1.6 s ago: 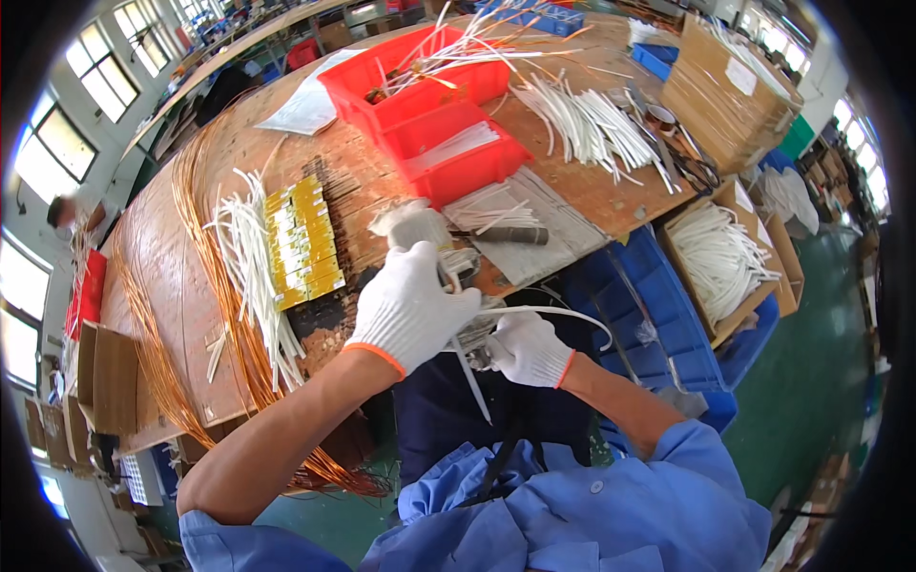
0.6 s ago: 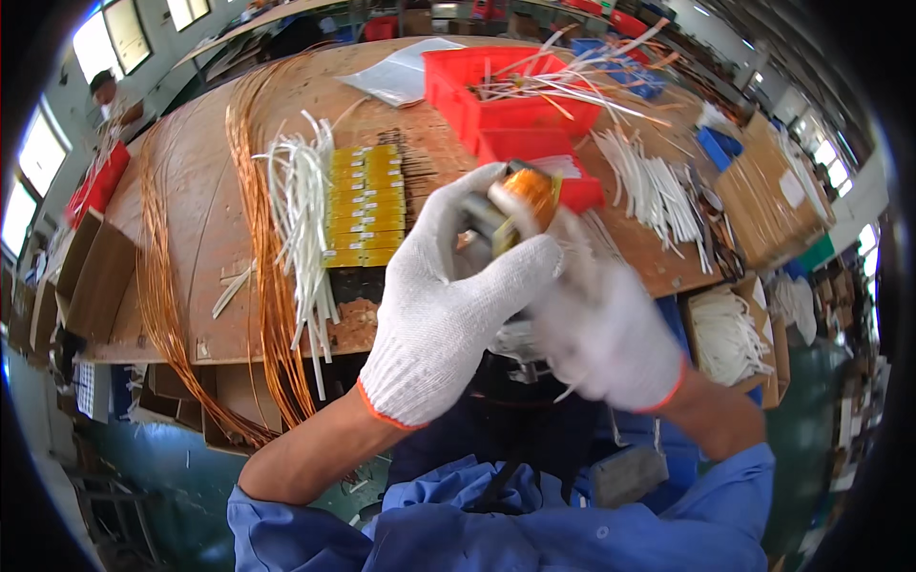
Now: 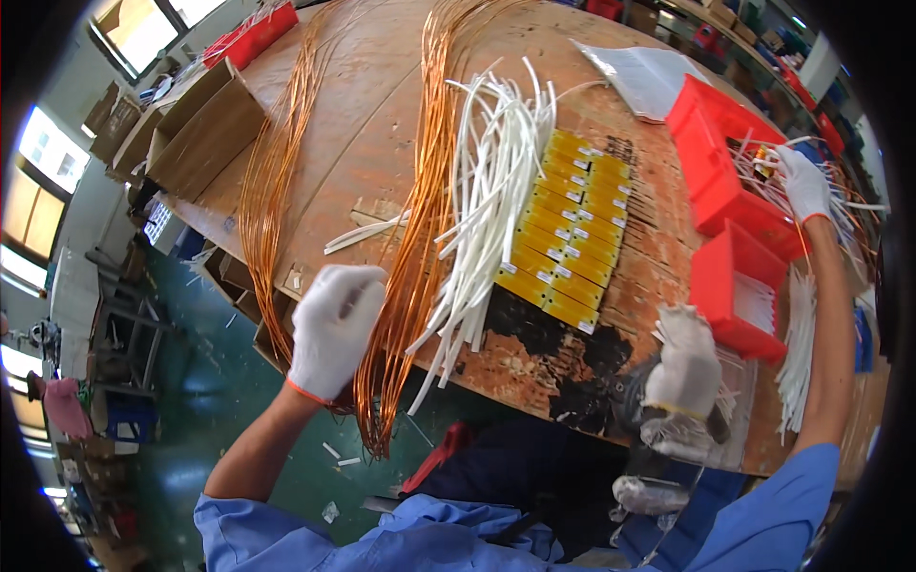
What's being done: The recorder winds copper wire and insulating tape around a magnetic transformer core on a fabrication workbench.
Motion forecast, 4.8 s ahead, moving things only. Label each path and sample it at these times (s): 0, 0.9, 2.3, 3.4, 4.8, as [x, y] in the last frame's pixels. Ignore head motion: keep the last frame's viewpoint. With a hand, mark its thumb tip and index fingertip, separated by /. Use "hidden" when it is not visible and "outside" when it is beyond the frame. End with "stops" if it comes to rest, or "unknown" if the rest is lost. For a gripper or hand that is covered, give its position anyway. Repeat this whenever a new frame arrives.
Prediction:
dark ribbed magnetic core: hidden [575, 258] [705, 458] [704, 482] [704, 482]
yellow insulating plate: [570, 312] [570, 312] [687, 450] [687, 494] [687, 494]
length of copper wire strands: hidden hidden hidden [416, 240] [518, 463]
metal vise handle: [623, 526] [623, 526] [612, 555] [638, 495] [636, 508]
left hand: [387, 285]/[388, 270] [569, 268]/[576, 204] [683, 464]/[700, 407] [429, 253]/[419, 220] [543, 306]/[594, 328]
right hand: [799, 167]/[796, 151] [566, 512]/[576, 476] [559, 545]/[565, 535] [631, 498]/[660, 478] outside

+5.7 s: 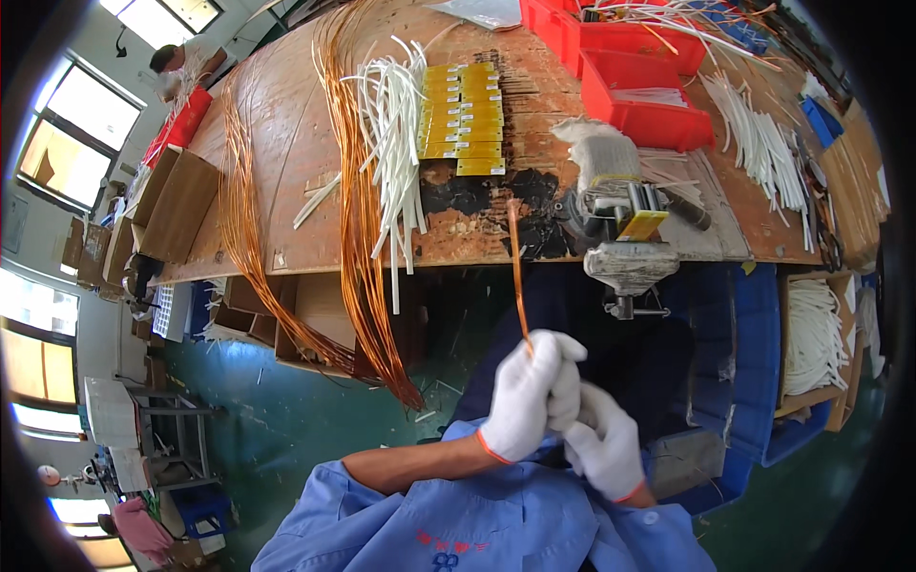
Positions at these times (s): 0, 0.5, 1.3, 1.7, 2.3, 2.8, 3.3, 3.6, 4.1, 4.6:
length of copper wire strands: [524, 326] [546, 378] [582, 404] [603, 409] [642, 404] [634, 434] [706, 453] [736, 455] [671, 444] [649, 441]
white insulating sleeve: hidden [403, 279] [431, 304] [473, 314] [486, 341] [491, 358] [582, 390] [627, 407] [624, 431] [620, 430]
left hand: [519, 314]/[554, 340] [379, 280]/[394, 282] [534, 406]/[532, 388] [549, 382]/[543, 408] [580, 387]/[573, 393] [587, 427]/[622, 392] [679, 435]/[672, 447] [706, 447]/[716, 435] [622, 438]/[659, 403] [627, 445]/[670, 405]
right hand: [574, 432]/[584, 393] [577, 410]/[566, 395] [612, 417]/[601, 396] [612, 424]/[621, 407] [645, 419]/[654, 405] [642, 448]/[650, 432] [707, 463]/[713, 451] [735, 467]/[741, 456] [676, 460]/[687, 444] [657, 459]/[667, 441]

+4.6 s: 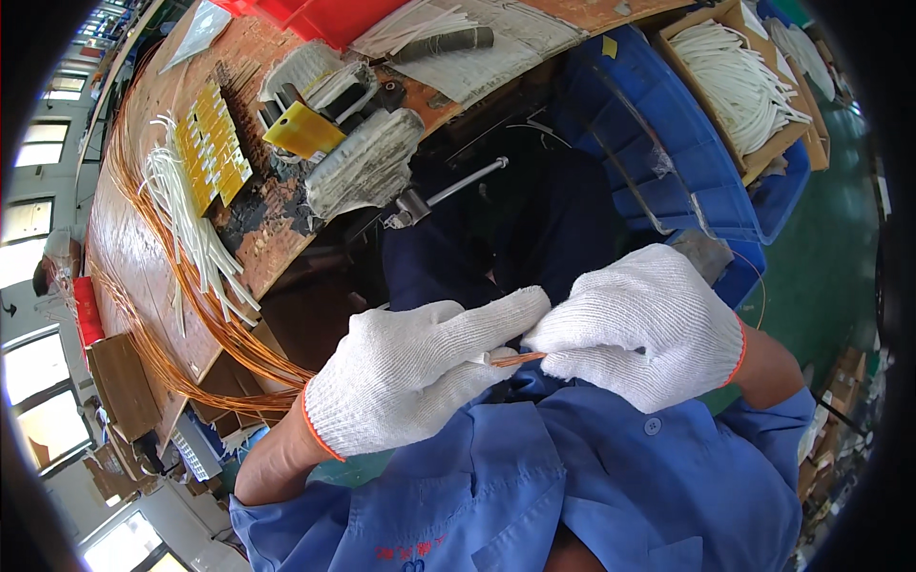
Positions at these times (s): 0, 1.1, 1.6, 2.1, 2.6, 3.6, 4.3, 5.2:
length of copper wire strands: [518, 359] [505, 358] [505, 367] [503, 340] [501, 319] [557, 299] hidden hidden
white insulating sleeve: [479, 359] [476, 365] [477, 373] [353, 331] [373, 306] [391, 285] [380, 281] [363, 338]
left hand: [506, 369]/[531, 289] [503, 383]/[522, 317] [499, 394]/[522, 332] [497, 362]/[504, 327] [452, 335]/[433, 328] [494, 302]/[507, 262] [507, 292]/[510, 256] [559, 320]/[553, 324]
right hand: [552, 371]/[543, 348] [554, 360]/[535, 341] [559, 365]/[538, 351] [538, 355]/[522, 333] [541, 346]/[531, 326] [593, 309]/[586, 308] [525, 292]/[525, 290] [634, 257]/[615, 242]

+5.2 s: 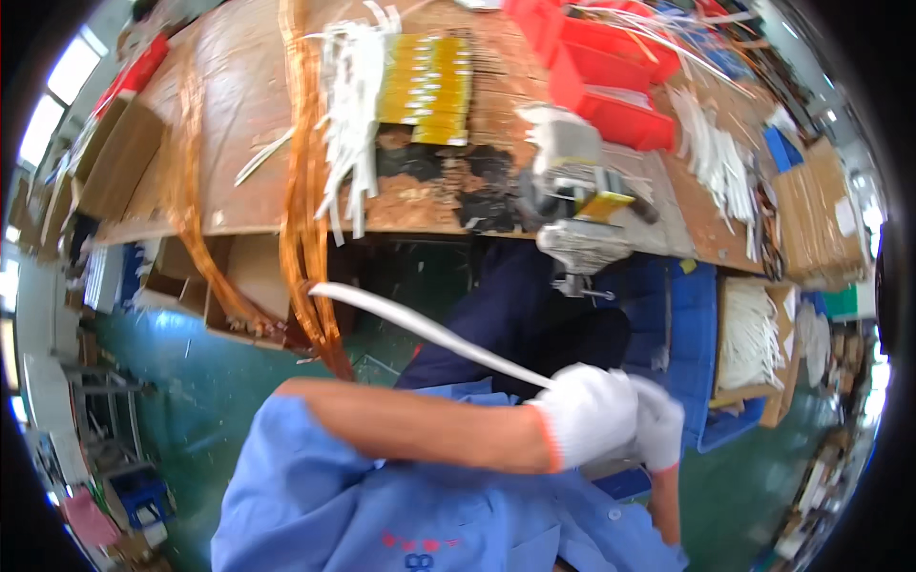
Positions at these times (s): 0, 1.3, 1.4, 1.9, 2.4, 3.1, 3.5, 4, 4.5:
length of copper wire strands: hidden [575, 225] [575, 223] [637, 233] [633, 249] [638, 238] [685, 374] [685, 387] [689, 407]
white insulating sleeve: [437, 333] [603, 330] [601, 329] [575, 338] [583, 354] [584, 343] [584, 347] [578, 352] [574, 368]
thin translucent plastic strip: hidden hidden hidden hidden hidden [665, 71] [618, 223] [590, 268] [568, 315]
left hand: [594, 410]/[589, 410] [564, 251]/[570, 205] [566, 253]/[569, 204] [556, 244]/[566, 199] [561, 275]/[565, 212] [564, 258]/[568, 199] [568, 247]/[566, 197] [574, 253]/[567, 214] [569, 240]/[561, 205]
right hand: [635, 403]/[630, 388] [619, 226]/[611, 208] [621, 229]/[621, 200] [585, 325]/[593, 313] [649, 116]/[642, 108] [729, 110]/[718, 104] [649, 217]/[628, 187] [609, 211]/[592, 163] [603, 214]/[602, 152]

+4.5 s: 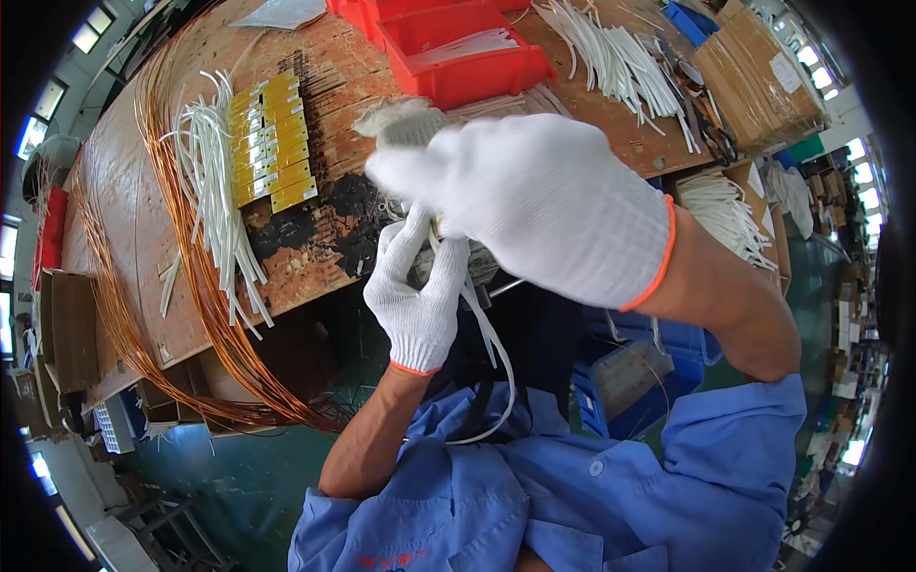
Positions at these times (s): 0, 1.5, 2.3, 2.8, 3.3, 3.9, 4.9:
length of copper wire strands: [658, 383] [494, 266] [494, 255] [493, 248] [523, 240] [495, 254] [474, 244]
white insulating sleeve: [511, 383] [496, 366] [480, 402] [491, 375] [490, 371] [485, 389] [485, 389]
thin translucent plastic strip: [485, 332] [482, 295] [481, 314] [480, 327] [474, 317] [479, 325] [479, 325]
left hand: [460, 247]/[438, 211] [470, 247]/[447, 199] [469, 243]/[438, 208] [465, 244]/[444, 186] [478, 235]/[462, 203] [481, 233]/[450, 191] [509, 240]/[460, 203]
right hand: [465, 227]/[428, 158] [533, 319]/[536, 299] [422, 279]/[437, 262] [535, 316]/[544, 306] [565, 282]/[570, 279] [544, 324]/[553, 314] [436, 258]/[427, 223]

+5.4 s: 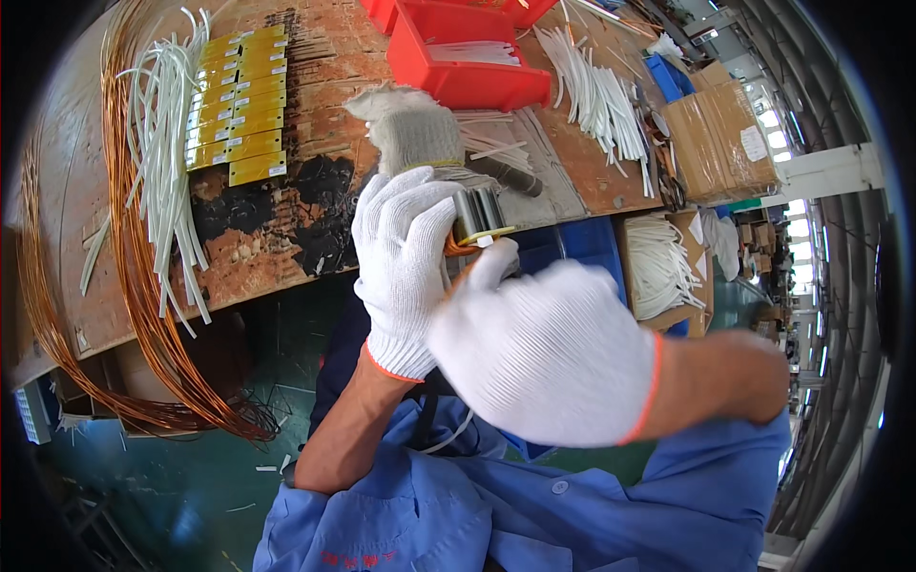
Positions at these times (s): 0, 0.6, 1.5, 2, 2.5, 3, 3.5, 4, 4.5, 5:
length of copper wire strands: [461, 257] [495, 273] [512, 254] [520, 245] [454, 232] [499, 245] [456, 243] [455, 243] [438, 231] [482, 247]
left hand: [501, 266]/[455, 203] [513, 263]/[471, 201] [498, 269]/[459, 210] [497, 254]/[459, 209] [479, 270]/[452, 213] [499, 262]/[457, 211] [484, 251]/[429, 213] [485, 244]/[420, 204] [487, 258]/[426, 207] [494, 268]/[442, 214]
right hand: [476, 340]/[468, 314] [518, 353]/[512, 322] [434, 275]/[441, 235] [531, 288]/[538, 285] [449, 320]/[462, 297] [533, 302]/[532, 300] [497, 207]/[503, 219] [423, 213]/[415, 190] [425, 348]/[425, 322] [512, 370]/[509, 359]

